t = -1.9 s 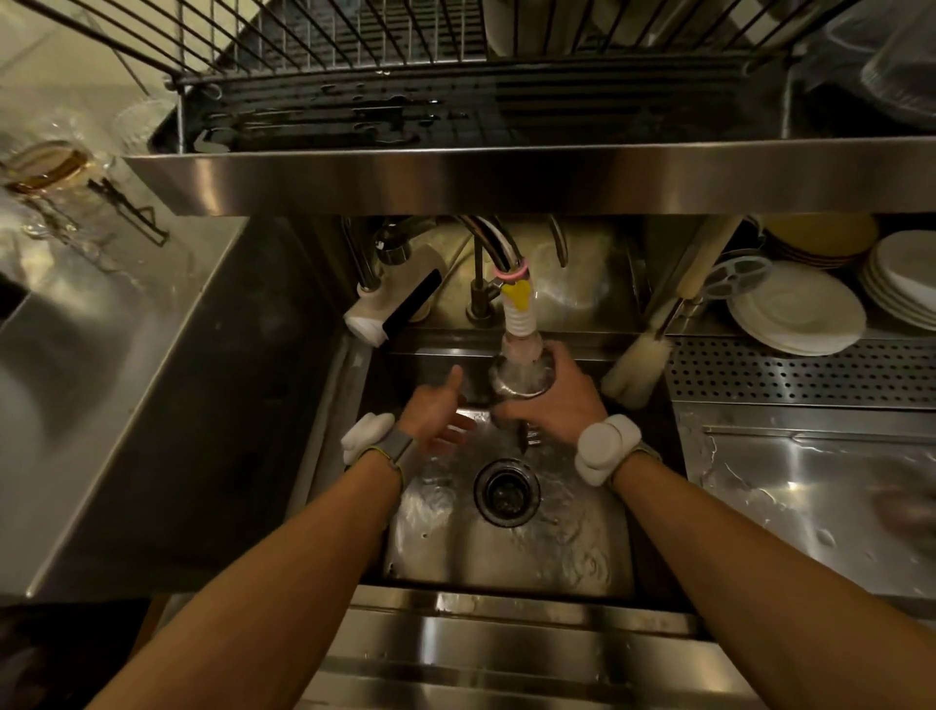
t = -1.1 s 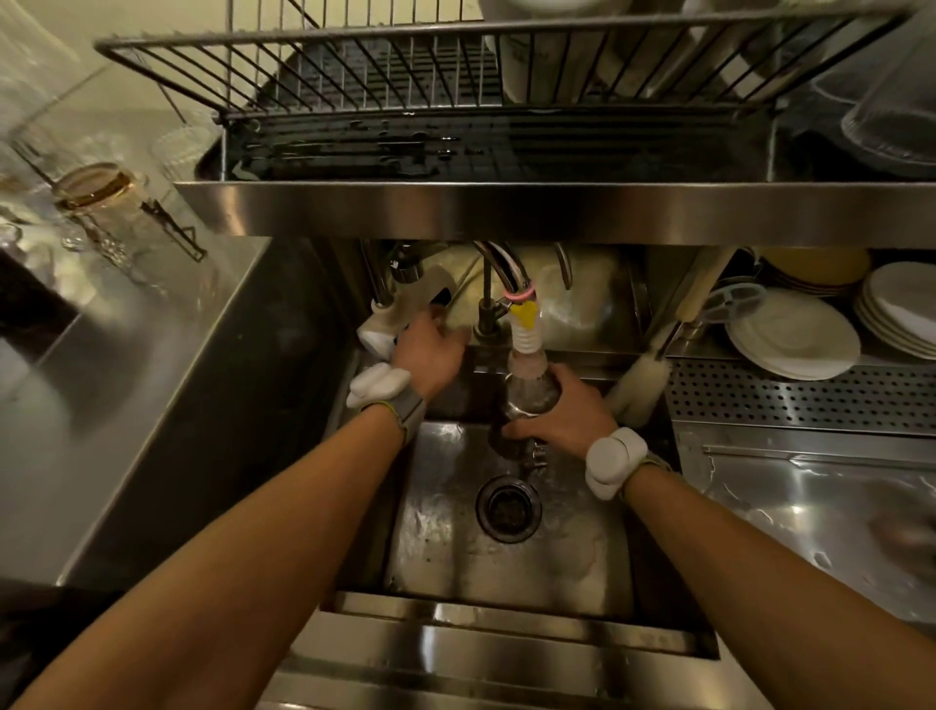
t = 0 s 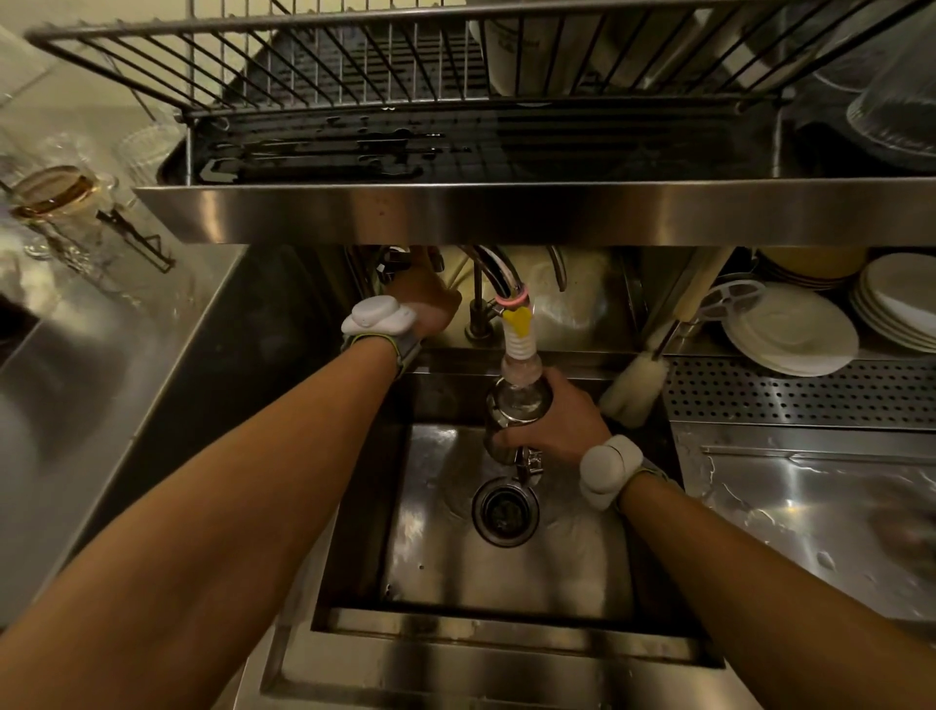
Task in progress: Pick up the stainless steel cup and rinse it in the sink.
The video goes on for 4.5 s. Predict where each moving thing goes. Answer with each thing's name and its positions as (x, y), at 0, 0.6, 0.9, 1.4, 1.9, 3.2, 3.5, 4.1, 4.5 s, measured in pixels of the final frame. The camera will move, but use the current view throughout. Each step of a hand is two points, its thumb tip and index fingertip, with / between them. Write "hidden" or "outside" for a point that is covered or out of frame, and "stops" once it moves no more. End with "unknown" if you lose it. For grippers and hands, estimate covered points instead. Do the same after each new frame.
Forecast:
small stainless steel cup: (519, 410) (526, 419) (534, 420) (523, 431) (527, 413) (514, 453) (523, 478) (745, 449) (827, 489)
left hand: (446, 284)/(431, 258) (453, 314)/(429, 285) (509, 387)/(518, 412) (504, 405)/(511, 402) (511, 384)/(522, 390) (490, 408)/(521, 439) (506, 429)/(527, 460) (765, 372)/(747, 423) (845, 420)/(816, 470)
right hand: (492, 440)/(521, 376) (501, 448)/(527, 383) (510, 454)/(540, 389) (518, 434)/(528, 389) (523, 423)/(533, 374) (516, 464)/(523, 416) (520, 477)/(527, 448) (760, 421)/(738, 414) (864, 465)/(828, 471)

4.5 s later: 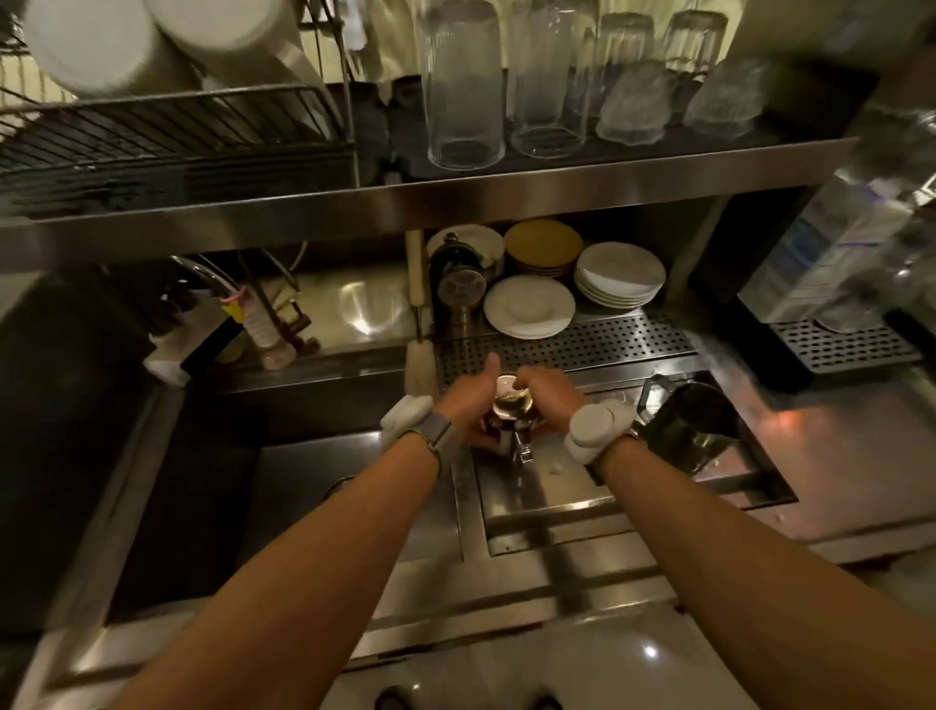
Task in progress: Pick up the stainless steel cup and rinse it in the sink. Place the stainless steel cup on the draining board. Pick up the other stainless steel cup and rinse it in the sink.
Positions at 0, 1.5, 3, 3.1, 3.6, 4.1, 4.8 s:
large dark stainless steel cup: (689, 425) (661, 418) (334, 397) (332, 397) (330, 400) (337, 405) (335, 407)
left hand: (499, 351)/(508, 395) (661, 376)/(671, 360) unknown
right hand: (516, 379)/(506, 391) (681, 414)/(708, 376) (265, 405)/(297, 353) (264, 404)/(293, 353) (263, 400)/(286, 349) (271, 401)/(297, 342) (275, 407)/(295, 352)

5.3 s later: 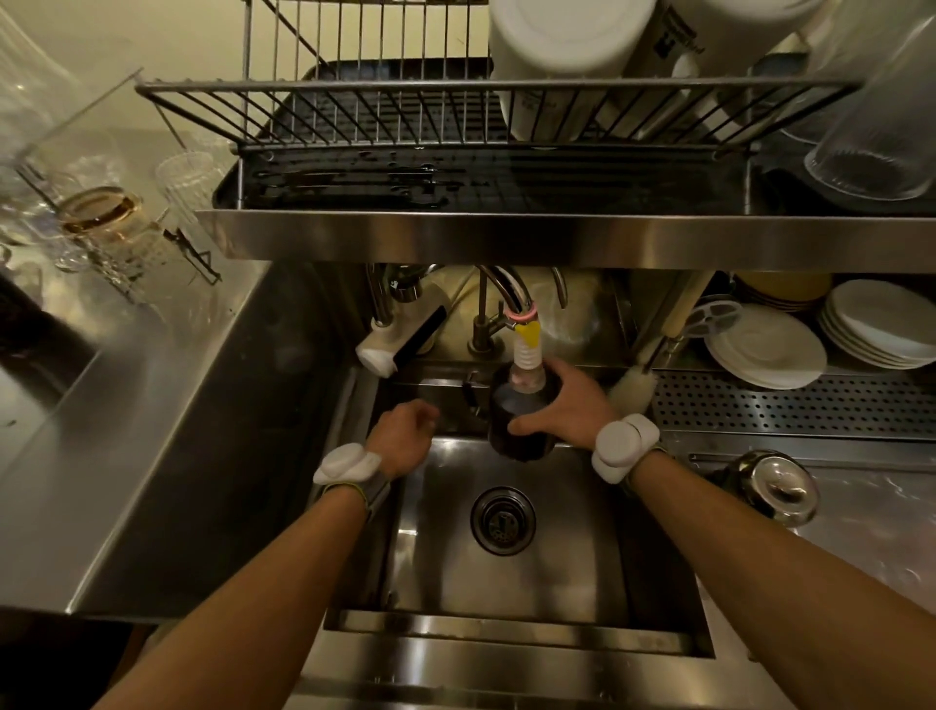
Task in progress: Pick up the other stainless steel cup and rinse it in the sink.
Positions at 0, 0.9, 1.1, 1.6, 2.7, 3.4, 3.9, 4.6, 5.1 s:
large dark stainless steel cup: (522, 413) (529, 413) (521, 421) (518, 423) (499, 418) (510, 427) (534, 423) (519, 416) (520, 402)
left hand: (429, 423)/(436, 414) (450, 416)/(452, 407) (451, 426)/(451, 416) (493, 383)/(494, 400) (504, 390)/(476, 407) (515, 402)/(492, 402) (501, 393)/(509, 419) (458, 366)/(469, 396) (456, 377)/(457, 414)
right hand: (511, 425)/(527, 362) (510, 420)/(539, 360) (505, 426)/(528, 367) (519, 440)/(529, 372) (543, 454)/(551, 384) (555, 457)/(557, 385) (525, 447)/(533, 365) (509, 439)/(516, 364) (506, 426)/(516, 357)

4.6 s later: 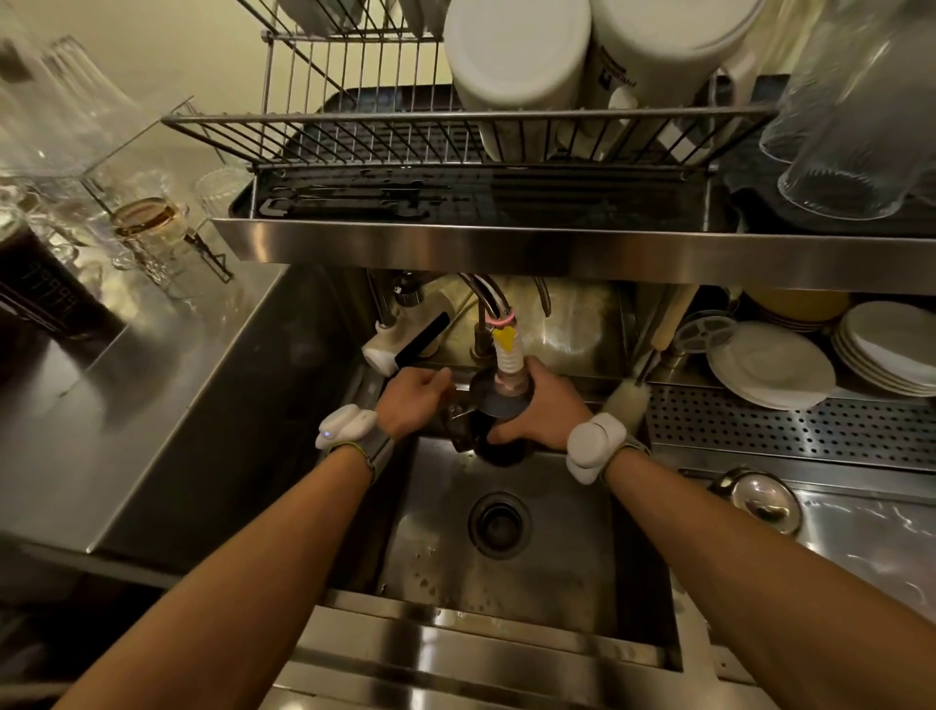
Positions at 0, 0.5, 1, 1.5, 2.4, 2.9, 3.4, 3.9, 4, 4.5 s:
large dark stainless steel cup: (502, 417) (504, 405) (515, 405) (512, 416) (480, 424) (479, 412) (478, 411) (525, 421) (512, 412) (523, 411)
left hand: (449, 367)/(457, 397) (445, 377)/(446, 412) (441, 365)/(457, 399) (437, 355)/(454, 389) (477, 400)/(465, 416) (477, 399)/(458, 400) (475, 391)/(457, 402) (464, 386)/(466, 414) (451, 368)/(455, 396) (452, 364)/(456, 396)
right hand: (488, 438)/(503, 368) (487, 426)/(505, 362) (498, 417)/(515, 355) (500, 425)/(510, 363) (523, 448)/(542, 378) (524, 450)/(544, 380) (523, 449)/(540, 378) (507, 439)/(519, 375) (501, 434)/(512, 370) (508, 432)/(517, 366)

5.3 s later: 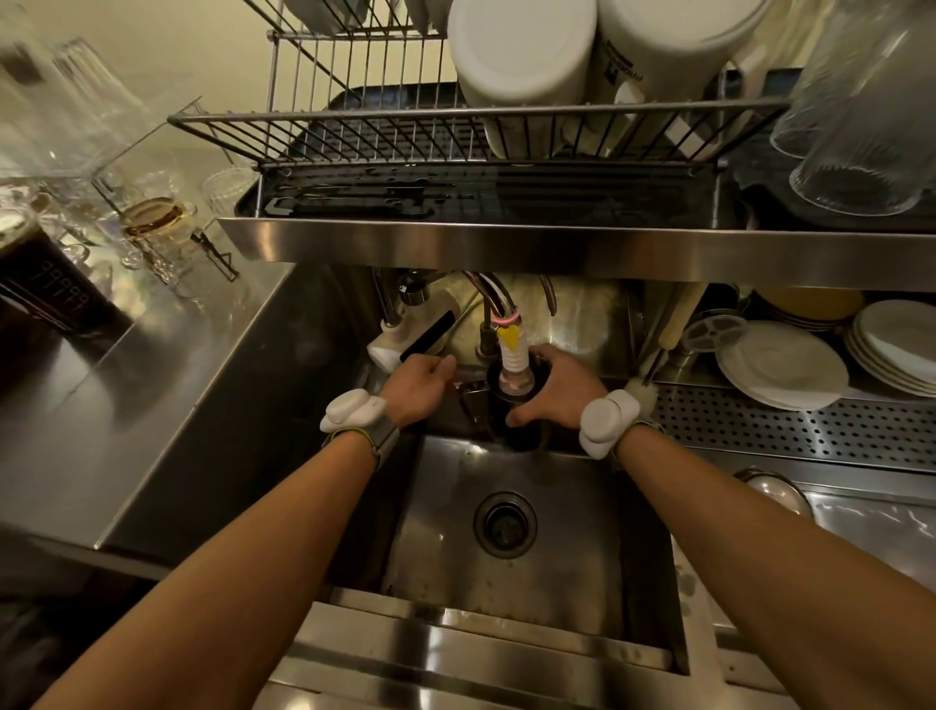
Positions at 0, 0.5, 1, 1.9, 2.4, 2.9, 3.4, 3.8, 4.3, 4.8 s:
large dark stainless steel cup: (516, 404) (511, 411) (486, 417) (484, 422) (517, 403) (523, 400) (528, 400) (505, 417) (506, 418) (507, 408)
left hand: (450, 354)/(453, 385) (483, 380)/(486, 403) (487, 398)/(468, 411) (474, 389)/(469, 411) (447, 352)/(467, 383) (448, 358)/(458, 392) (435, 356)/(444, 388) (440, 355)/(448, 389) (440, 352)/(448, 384) (463, 359)/(466, 390)
right hand: (505, 420)/(517, 356) (502, 429)/(514, 361) (529, 444)/(546, 373) (522, 445)/(537, 372) (502, 423)/(519, 359) (506, 416)/(521, 350) (509, 412)/(526, 350) (495, 427)/(508, 369) (496, 427)/(508, 367) (495, 419)/(511, 356)

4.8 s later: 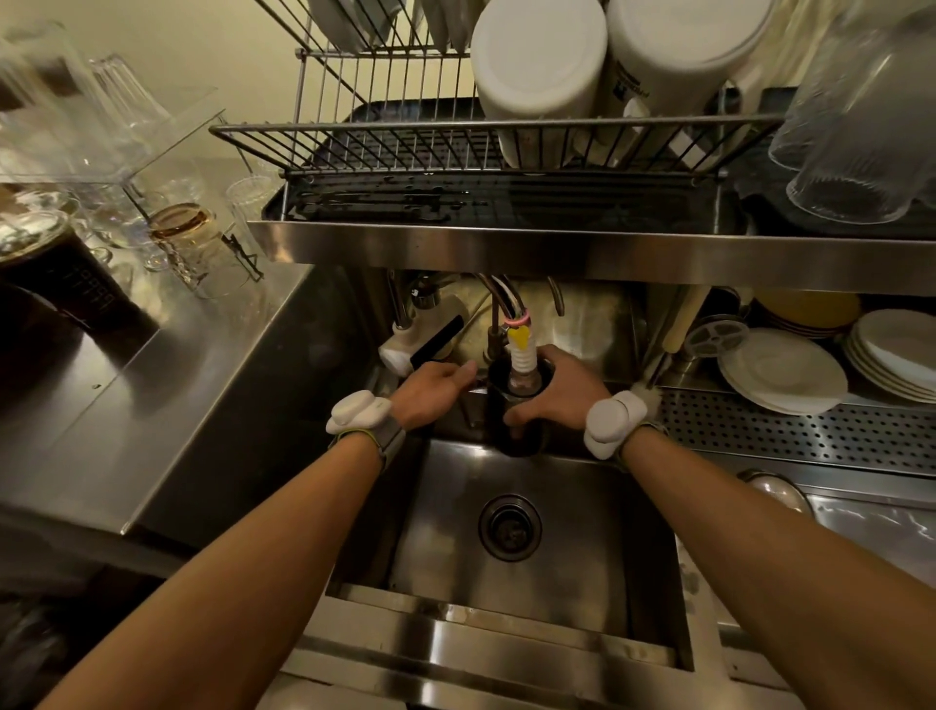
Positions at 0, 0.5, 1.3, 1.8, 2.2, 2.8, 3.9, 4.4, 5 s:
large dark stainless steel cup: (518, 407) (488, 429) (495, 414) (542, 421) (525, 414) (506, 427) (534, 423) (527, 433) (526, 430)
left hand: (476, 359)/(478, 389) (488, 405)/(475, 421) (496, 387)/(476, 395) (483, 376)/(479, 405) (474, 374)/(469, 403) (501, 384)/(487, 409) (502, 392)/(512, 414) (476, 391)/(491, 415) (507, 407)/(510, 426)
right hand: (506, 417)/(521, 357) (530, 457)/(547, 384) (535, 451)/(551, 381) (525, 435)/(547, 373) (513, 433)/(533, 371) (529, 449)/(544, 382) (527, 454)/(545, 385) (509, 442)/(539, 400) (494, 431)/(532, 418)

